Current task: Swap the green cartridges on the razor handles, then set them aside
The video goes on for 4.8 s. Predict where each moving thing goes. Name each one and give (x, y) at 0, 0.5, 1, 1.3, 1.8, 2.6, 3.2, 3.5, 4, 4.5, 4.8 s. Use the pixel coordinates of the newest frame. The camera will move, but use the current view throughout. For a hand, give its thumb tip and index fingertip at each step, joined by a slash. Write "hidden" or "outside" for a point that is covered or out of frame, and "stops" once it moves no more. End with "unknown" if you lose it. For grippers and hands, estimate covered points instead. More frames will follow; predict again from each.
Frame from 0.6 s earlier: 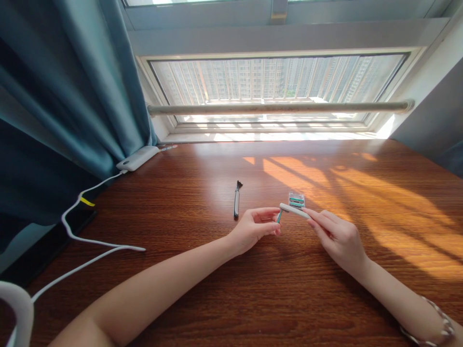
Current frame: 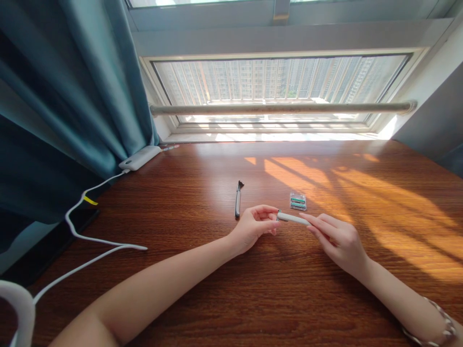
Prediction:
white cleaning brush: (294, 219) (296, 211) (297, 211) (298, 211) (292, 219) (292, 215) (292, 215) (293, 212) (291, 219) (291, 221) (292, 228)
green razor cartridge: (276, 217) (279, 216) (279, 215) (280, 214) (280, 213) (277, 215) (273, 208) (273, 208) (273, 208) (275, 211) (275, 213)
left hand: (281, 226)/(280, 214) (283, 227)/(279, 215) (282, 224)/(282, 212) (280, 222)/(283, 212) (277, 217)/(282, 212) (277, 217)/(281, 218) (271, 212)/(277, 206) (270, 211)/(277, 204) (270, 212)/(279, 205) (274, 218)/(280, 208) (274, 220)/(280, 211)
right hand: (311, 229)/(300, 214) (312, 225)/(302, 212) (312, 225)/(303, 211) (313, 224)/(304, 210) (313, 231)/(298, 213) (312, 230)/(297, 214) (313, 233)/(299, 215) (312, 231)/(300, 213) (313, 235)/(299, 218) (314, 237)/(299, 220) (314, 240)/(299, 224)

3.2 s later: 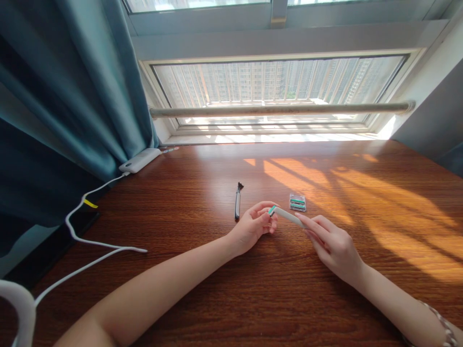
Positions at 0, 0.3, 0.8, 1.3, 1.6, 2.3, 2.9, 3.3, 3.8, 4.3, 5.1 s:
white cleaning brush: (291, 217) (293, 214) (291, 221) (291, 223) (291, 230) (292, 222) (295, 215) (294, 215) (292, 221) stops
green razor cartridge: (272, 210) (272, 210) (273, 209) (274, 213) (274, 215) (276, 217) (278, 218) (275, 213) (275, 220) stops
left hand: (270, 214)/(277, 207) (269, 213)/(277, 206) (269, 214)/(278, 206) (273, 220)/(280, 210) (273, 222)/(279, 213) (280, 230)/(282, 214) (281, 231)/(283, 218) (279, 225)/(283, 210) (282, 232)/(284, 218) (284, 235)/(286, 216) (282, 233)/(285, 212)

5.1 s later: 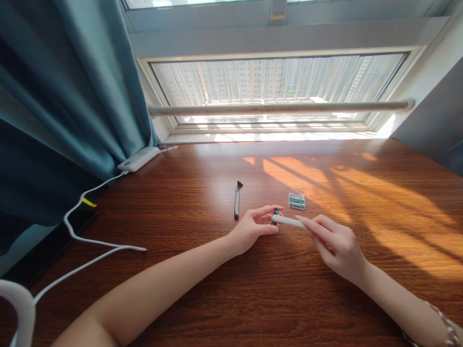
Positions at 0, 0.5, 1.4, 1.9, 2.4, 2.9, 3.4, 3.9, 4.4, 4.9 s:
white cleaning brush: (291, 222) (294, 214) (289, 224) (291, 231) (303, 219) (299, 219) (298, 216) (290, 233) (294, 249) (303, 223)
green razor cartridge: (276, 217) (275, 219) (286, 234) (287, 236) (278, 225) (276, 223) (276, 225) (284, 230) (287, 235) (281, 223)
left hand: (280, 231)/(284, 210) (280, 232)/(284, 210) (291, 249)/(291, 236) (291, 248)/(292, 228) (281, 232)/(286, 227) (280, 230)/(284, 225) (282, 231)/(284, 225) (288, 237)/(287, 231) (290, 243)/(290, 235) (284, 232)/(283, 228)
right hand: (314, 234)/(298, 218) (315, 231)/(301, 215) (286, 238)/(293, 244) (291, 239)/(284, 236) (310, 229)/(301, 214) (310, 228)/(302, 214) (311, 225)/(304, 212) (291, 241)/(291, 237) (300, 244)/(293, 236) (310, 231)/(305, 212)

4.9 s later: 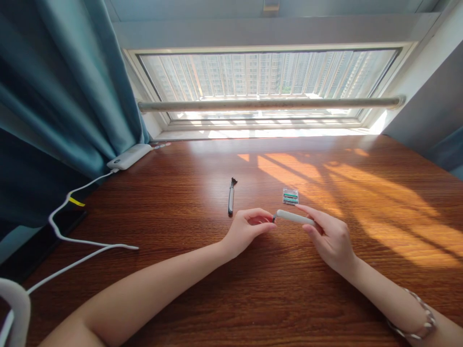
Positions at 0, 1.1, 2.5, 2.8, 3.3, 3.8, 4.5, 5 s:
white cleaning brush: (295, 218) (288, 211) (284, 216) (283, 216) (284, 215) (292, 206) stops
left hand: (276, 227)/(275, 223) (273, 222)/(270, 219) (269, 221)/(268, 218) (270, 221)/(269, 219) (271, 223)/(271, 219) (271, 220)/(270, 217) (271, 216)/(273, 211) (270, 216)/(272, 211)
right hand: (302, 225)/(297, 207) (302, 221)/(294, 208) (298, 223)/(291, 212) (298, 224)/(291, 212) (300, 221)/(293, 210) (303, 216)/(298, 210) stops

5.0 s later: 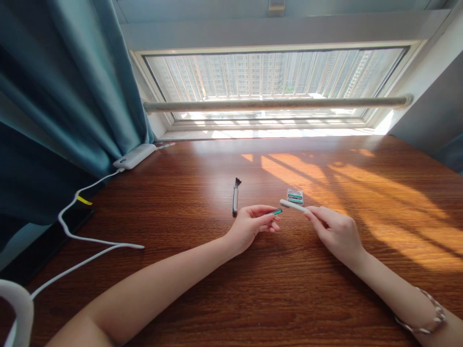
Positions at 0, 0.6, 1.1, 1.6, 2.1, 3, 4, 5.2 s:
white cleaning brush: (297, 207) (296, 207) (292, 211) (287, 211) (301, 207) hidden (303, 192) (303, 192)
green razor cartridge: (276, 212) (276, 211) (276, 208) (276, 208) (276, 209) (269, 198) (271, 209) (277, 193)
black and silver razor handle: (235, 197) (235, 197) (235, 197) (235, 197) (235, 197) (235, 197) (235, 197) (242, 189)
clear case of green cartridges: (295, 196) (295, 196) (295, 196) (295, 196) (303, 194) (309, 191) stops
left hand: (276, 216)/(277, 212) (276, 216)/(275, 212) (274, 212)/(274, 212) (274, 212)/(274, 212) (274, 213)/(274, 212) (266, 205)/(265, 202) (270, 207)/(277, 211) (245, 192)/(241, 195)
right hand: (310, 216)/(305, 211) (306, 218)/(299, 213) (304, 222)/(296, 217) (304, 228)/(290, 211) (310, 227)/(302, 209) (275, 206)/(272, 197) (276, 204)/(271, 198) (277, 201)/(276, 191)

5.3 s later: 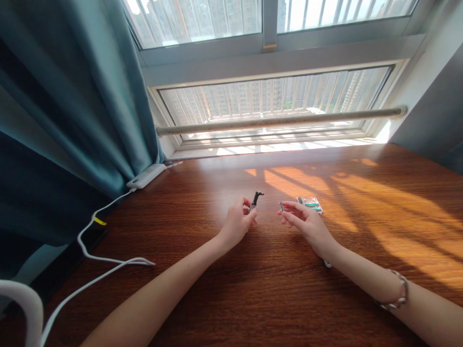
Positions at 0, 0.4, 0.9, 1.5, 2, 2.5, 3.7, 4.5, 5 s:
green razor cartridge: (281, 207) (277, 217) (274, 228) (284, 211) (276, 224) (274, 228) (286, 214) stops
black and silver razor handle: (252, 208) (256, 233) (256, 235) (267, 231) (257, 236) (257, 236) (273, 239) (271, 240) (274, 233)
left hand: (258, 209)/(253, 211) (270, 217)/(273, 225) (272, 219)/(264, 242) (276, 222)/(280, 232) (272, 221)/(273, 233) (275, 224)/(271, 234) (280, 226)/(284, 244) (280, 230)/(281, 247) (281, 231)/(284, 246)
right hand: (283, 214)/(280, 205) (278, 226)/(274, 212) (276, 239)/(270, 218) (286, 219)/(278, 207) (279, 237)/(271, 216) (276, 241)/(270, 219) (293, 225)/(277, 211) stops

